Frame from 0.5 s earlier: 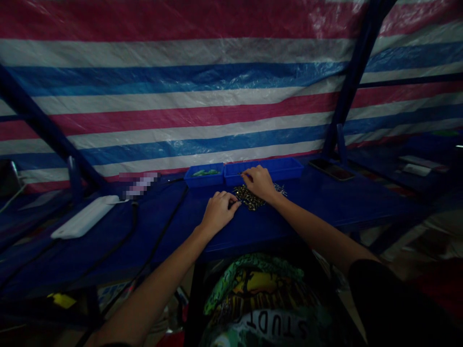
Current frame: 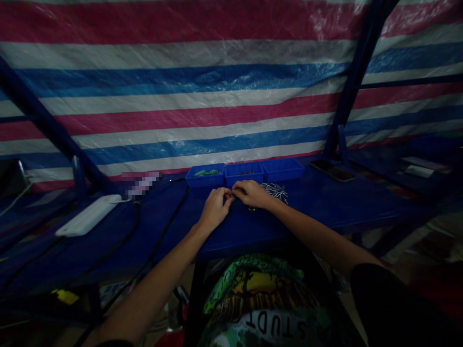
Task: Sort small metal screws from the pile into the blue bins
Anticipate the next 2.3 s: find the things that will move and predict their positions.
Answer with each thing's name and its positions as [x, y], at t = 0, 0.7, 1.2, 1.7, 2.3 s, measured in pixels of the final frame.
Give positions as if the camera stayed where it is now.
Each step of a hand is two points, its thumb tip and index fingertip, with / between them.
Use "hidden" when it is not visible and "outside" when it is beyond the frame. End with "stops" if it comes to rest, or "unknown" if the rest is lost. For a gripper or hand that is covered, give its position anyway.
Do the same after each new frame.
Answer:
small metal screw: [232, 192] [232, 193] [251, 169] hidden hidden
left hand: [232, 198]/[232, 195] [231, 196]/[229, 192] [243, 209]/[249, 202] [243, 209]/[247, 206] [231, 199]/[232, 195]
right hand: [234, 192]/[232, 193] [235, 193]/[232, 193] [254, 168]/[253, 167] [245, 176]/[246, 177] [237, 195]/[236, 196]

